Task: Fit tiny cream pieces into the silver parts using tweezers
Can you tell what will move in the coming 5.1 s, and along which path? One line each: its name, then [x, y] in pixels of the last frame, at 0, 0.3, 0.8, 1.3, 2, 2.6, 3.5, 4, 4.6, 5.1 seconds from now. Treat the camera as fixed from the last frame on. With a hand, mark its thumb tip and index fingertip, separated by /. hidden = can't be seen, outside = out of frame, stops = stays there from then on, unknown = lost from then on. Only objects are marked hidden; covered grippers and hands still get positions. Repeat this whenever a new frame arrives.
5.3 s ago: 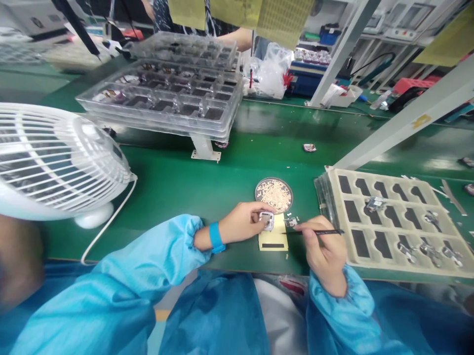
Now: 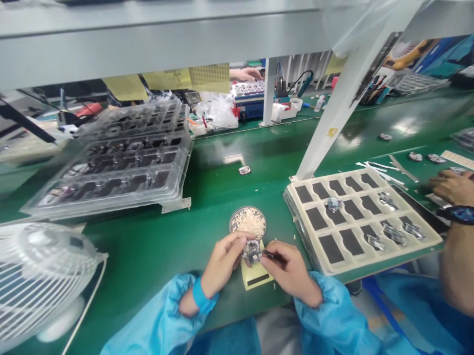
black tweezers: [273, 256] [273, 255] [276, 250] [273, 239] [274, 243] [277, 245] [279, 252] [265, 266] [282, 259] [277, 258]
silver and purple housing: [251, 248] [250, 248] [254, 249] [254, 247] [255, 247] [256, 247] [229, 187] [186, 192] stops
silver and purple housing: [244, 170] [244, 170] [244, 170] [244, 170] [244, 170] [244, 170] [244, 170] [240, 259] stops
left hand: [247, 238]/[254, 237] [251, 254]/[258, 237] [256, 258]/[260, 240] [257, 257]/[258, 237] [257, 249]/[257, 238] [256, 246]/[257, 237] [238, 191]/[232, 179] [250, 260]/[248, 253] [248, 253]/[244, 248] [247, 254]/[246, 248]
right hand: [261, 258]/[264, 262] [260, 253]/[262, 260] [262, 250]/[269, 260] [262, 247]/[265, 241] [260, 249]/[259, 243] [261, 255]/[261, 242] [271, 254]/[270, 255] [255, 277]/[255, 272] [266, 262]/[267, 260] [263, 260]/[262, 259]

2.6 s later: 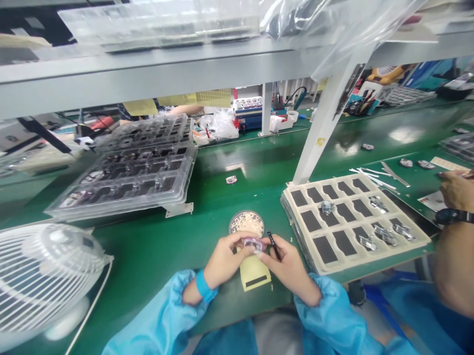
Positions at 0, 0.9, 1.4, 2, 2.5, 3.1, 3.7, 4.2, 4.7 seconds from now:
black tweezers: [274, 246] [276, 252] [263, 266] [278, 257] [274, 257] [274, 259] [272, 258] [332, 253] [347, 209]
silver and purple housing: [253, 245] [230, 192] [191, 195] stops
silver and purple housing: [231, 179] [231, 179] [234, 260] [234, 260] [236, 259] [235, 259] [232, 258] [237, 250] [239, 262]
left hand: [254, 245]/[255, 237] [238, 196]/[232, 185] [248, 261]/[247, 254] [247, 254]/[243, 249] [246, 255]/[245, 249] [246, 253]/[245, 249] [243, 248]/[242, 247] [245, 255]/[241, 237] [245, 249]/[244, 253]
right hand: [259, 254]/[259, 243] [268, 254]/[268, 256] [253, 276]/[253, 272] [264, 260]/[264, 258] [261, 260]/[259, 258] [261, 260]/[260, 258] [261, 260]/[261, 261] [318, 248]/[311, 261] [330, 208]/[336, 209]

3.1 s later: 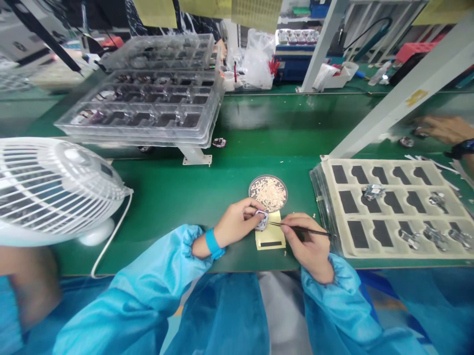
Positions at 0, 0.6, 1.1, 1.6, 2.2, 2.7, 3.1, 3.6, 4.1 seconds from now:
black tweezers: [300, 229] [296, 228] [391, 242] [409, 197] [398, 198] [356, 207] [281, 218] [292, 217] [293, 208]
silver and purple housing: [261, 220] [260, 218] [267, 211] [269, 224] [271, 227] [271, 229] [254, 232] [246, 222] [251, 227]
small metallic circuit insert: [373, 192] [373, 192] [373, 192] [383, 188] [379, 194] [337, 204] [267, 213] stops
left hand: [267, 216]/[264, 212] [265, 211]/[262, 209] [266, 218]/[262, 199] [267, 212]/[263, 215] [270, 215]/[264, 219] [271, 217]/[267, 221] [267, 217]/[264, 219] [260, 206]/[258, 211] [263, 207]/[264, 211]
right hand: [284, 226]/[284, 225] [283, 227]/[283, 228] [373, 233]/[352, 243] [385, 191]/[390, 194] [382, 195]/[386, 200] [347, 207]/[352, 212] [270, 217]/[274, 221] [280, 226]/[279, 214] [277, 210]/[277, 209]

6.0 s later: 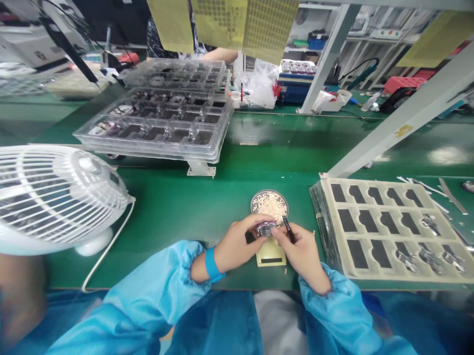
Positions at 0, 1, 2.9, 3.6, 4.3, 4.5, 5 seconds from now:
black tweezers: [289, 230] [290, 231] [289, 233] [314, 242] [317, 236] [313, 239] [285, 248]
silver and purple housing: [265, 229] [268, 231] [260, 218] [237, 159] stops
left hand: [266, 239]/[274, 220] [274, 242]/[276, 222] [256, 217]/[256, 212] [250, 179]/[251, 167] unknown
right hand: [274, 229]/[277, 239] [274, 234]/[279, 226] [274, 246]/[279, 223] [303, 239]/[298, 234] [311, 239]/[302, 235] [308, 238]/[300, 237] [277, 253]/[275, 252]

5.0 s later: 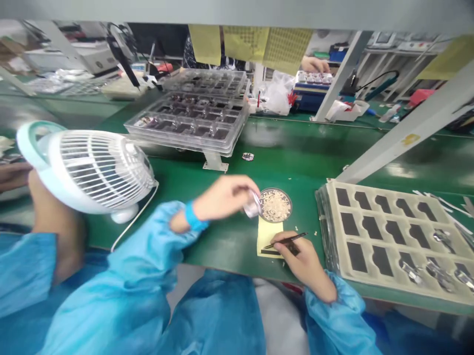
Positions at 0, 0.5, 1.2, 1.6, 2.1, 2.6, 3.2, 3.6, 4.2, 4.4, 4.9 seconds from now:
black tweezers: [284, 241] [288, 241] [288, 244] [304, 242] [306, 228] [301, 231] [295, 231] [296, 235] [298, 235] [299, 239] [302, 230]
silver and purple housing: [253, 205] [260, 229] [267, 231] [264, 225] [264, 230] [265, 232] [265, 232] [265, 229] [265, 225] [265, 226] [260, 224]
small metallic circuit insert: [292, 242] [292, 242] [292, 242] [292, 242] [292, 242] [292, 242] [292, 242] [292, 242] [292, 242] [292, 242] [292, 232]
left hand: [250, 193]/[257, 193] [261, 227]/[271, 227] [268, 228]/[274, 223] [266, 224]/[267, 221] [266, 225]/[267, 221] [267, 232]/[269, 225] [266, 233]/[272, 226] [266, 226]/[270, 223] [266, 225]/[269, 220] [267, 225]/[269, 219] [269, 222]/[267, 218]
right hand: [277, 244]/[275, 243] [278, 244]/[276, 243] [279, 247]/[278, 246] [293, 242]/[293, 242] [295, 227]/[296, 228] [288, 233]/[287, 230] [284, 231]/[282, 228] [284, 236]/[284, 231] [285, 236]/[283, 234] [288, 241]/[286, 241] [291, 232]/[297, 224]

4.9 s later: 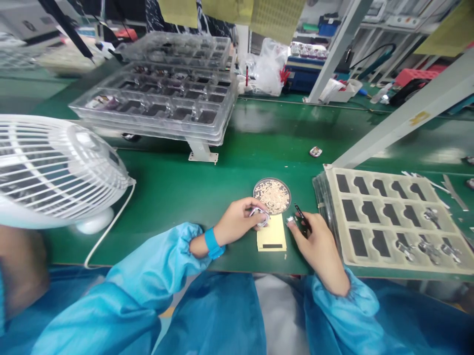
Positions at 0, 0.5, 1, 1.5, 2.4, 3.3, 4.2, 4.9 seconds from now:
black tweezers: [303, 220] [298, 220] [292, 222] [301, 220] [290, 219] [290, 216] [310, 227] [321, 223]
silver and purple housing: [259, 218] [264, 222] [262, 232] [263, 220] [270, 217] [270, 215] [264, 174] [256, 146]
silver and purple housing: [315, 152] [315, 152] [315, 152] [315, 152] [315, 152] [315, 152] [315, 152] [290, 147]
small metallic circuit insert: [291, 222] [288, 223] [279, 221] [280, 221] [273, 218] hidden hidden hidden
left hand: [270, 216]/[266, 211] [271, 221]/[268, 217] [275, 226]/[272, 231] [270, 216]/[271, 210] [270, 226]/[276, 207] [272, 219]/[275, 209] [269, 174]/[271, 166] [293, 154]/[288, 146]
right hand: [292, 223]/[297, 214] [289, 226]/[294, 224] [278, 225]/[280, 220] [285, 223]/[288, 227] [276, 221]/[276, 231] [272, 220]/[274, 215] [293, 227]/[291, 216] [303, 225]/[296, 226]

